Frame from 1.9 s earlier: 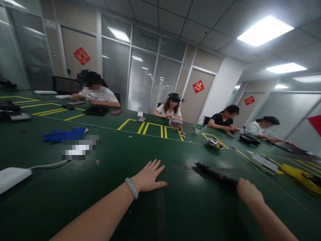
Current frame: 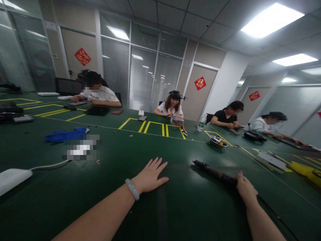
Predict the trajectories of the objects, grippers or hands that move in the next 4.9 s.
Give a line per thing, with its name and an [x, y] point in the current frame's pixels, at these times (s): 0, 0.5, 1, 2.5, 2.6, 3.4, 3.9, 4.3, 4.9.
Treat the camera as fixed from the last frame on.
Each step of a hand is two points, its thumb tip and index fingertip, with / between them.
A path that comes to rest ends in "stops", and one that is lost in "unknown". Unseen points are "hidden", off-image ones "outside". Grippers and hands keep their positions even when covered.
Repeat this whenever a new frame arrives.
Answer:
black corded electric screwdriver: [220, 175] [150, 173] [141, 167] [143, 169] stops
left hand: [167, 180]/[168, 163] [176, 191]/[182, 168] [166, 177]/[169, 164] [167, 174]/[169, 172] [167, 174]/[169, 173] [169, 174]/[168, 173] [168, 174]/[168, 173] [168, 174]/[168, 173] [168, 176]/[175, 165]
right hand: [239, 172]/[233, 179] [178, 174]/[173, 169] [184, 183]/[188, 182] [176, 178]/[177, 178] [176, 177]/[177, 179] [175, 174]/[175, 175] [175, 174]/[175, 174] [175, 173]/[174, 174] [174, 172]/[173, 172]

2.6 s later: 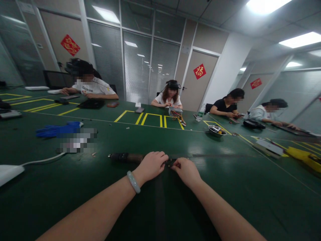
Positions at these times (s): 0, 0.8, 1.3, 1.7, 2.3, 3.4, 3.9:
black corded electric screwdriver: [139, 159] [139, 159] [139, 160] [140, 159] [140, 160] [215, 161] [217, 164]
left hand: [164, 164]/[166, 162] [166, 164]/[166, 163] [165, 164]/[166, 163] [166, 163]/[165, 163] [165, 166]/[172, 155] [164, 168]/[163, 154] [164, 167]/[163, 154]
right hand: [174, 167]/[174, 168] [173, 163]/[173, 164] [172, 163]/[173, 164] [172, 162]/[172, 163] [171, 161]/[171, 162] [221, 164]/[224, 156] [160, 166]/[160, 155]

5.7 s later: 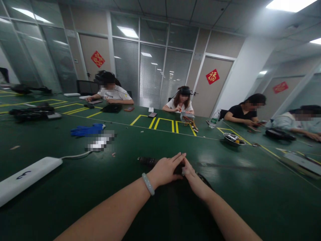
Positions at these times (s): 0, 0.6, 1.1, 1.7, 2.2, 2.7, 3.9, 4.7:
black corded electric screwdriver: [161, 165] [154, 158] [153, 157] [158, 161] [159, 161] [160, 161] [158, 161] [157, 161]
left hand: [183, 178]/[186, 155] [168, 168]/[171, 159] [169, 167]/[171, 158] [175, 176]/[177, 168] [179, 174]/[180, 172] [189, 179]/[189, 171] [179, 174]/[180, 172] [179, 174]/[179, 172]
right hand: [181, 172]/[181, 157] [193, 174]/[193, 173] [195, 177]/[196, 178] [192, 168]/[189, 167] [188, 172]/[188, 172] [190, 167]/[189, 168] [187, 175]/[187, 175] [185, 175]/[185, 175]

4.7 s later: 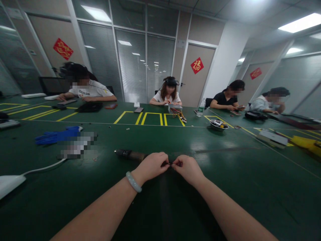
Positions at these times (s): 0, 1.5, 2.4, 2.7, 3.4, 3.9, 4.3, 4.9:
black corded electric screwdriver: [141, 158] [147, 158] [241, 159] [246, 160] [246, 160] [246, 160] [246, 160] [213, 158]
left hand: [168, 166]/[168, 165] [167, 164]/[172, 153] [168, 168]/[167, 152] [168, 168]/[167, 152] [166, 169]/[168, 155] [168, 167]/[166, 153] [167, 166]/[166, 153] [169, 166]/[168, 151]
right hand: [174, 166]/[174, 166] [184, 158]/[182, 158] [244, 157]/[243, 160] [185, 153]/[184, 146] [154, 173]/[152, 157] [186, 147]/[186, 139] [256, 158]/[263, 155] unknown

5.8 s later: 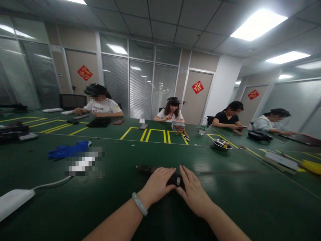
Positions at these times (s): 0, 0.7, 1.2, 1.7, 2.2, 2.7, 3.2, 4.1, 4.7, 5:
black corded electric screwdriver: [160, 175] [158, 176] [147, 179] [150, 177] [149, 178] stops
left hand: [177, 188]/[178, 169] [176, 187]/[175, 173] [166, 187]/[168, 174] [174, 186]/[174, 182] stops
right hand: [180, 188]/[183, 168] [201, 183]/[201, 179] [193, 182]/[193, 183] [188, 191]/[187, 187] [188, 189]/[187, 190] [180, 185]/[179, 185] [180, 185]/[178, 186] [179, 184]/[177, 185] [178, 182]/[174, 182] [179, 183]/[175, 182]

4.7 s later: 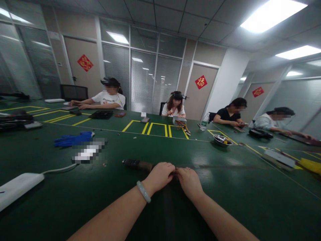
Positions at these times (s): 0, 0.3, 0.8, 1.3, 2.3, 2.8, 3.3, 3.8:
black corded electric screwdriver: [150, 167] [150, 168] [151, 168] [162, 168] [230, 174] stops
left hand: [173, 176]/[174, 175] [174, 175]/[174, 175] [175, 177]/[178, 168] [177, 181]/[181, 166] [179, 190]/[182, 174] [176, 188]/[181, 176] [176, 182]/[179, 182] [176, 175]/[178, 175]
right hand: [178, 173]/[175, 173] [180, 174]/[175, 173] [179, 173]/[177, 174] [194, 170]/[192, 171] [259, 184]/[264, 182] [169, 179]/[163, 170] [172, 177]/[170, 167] [177, 171]/[174, 166]

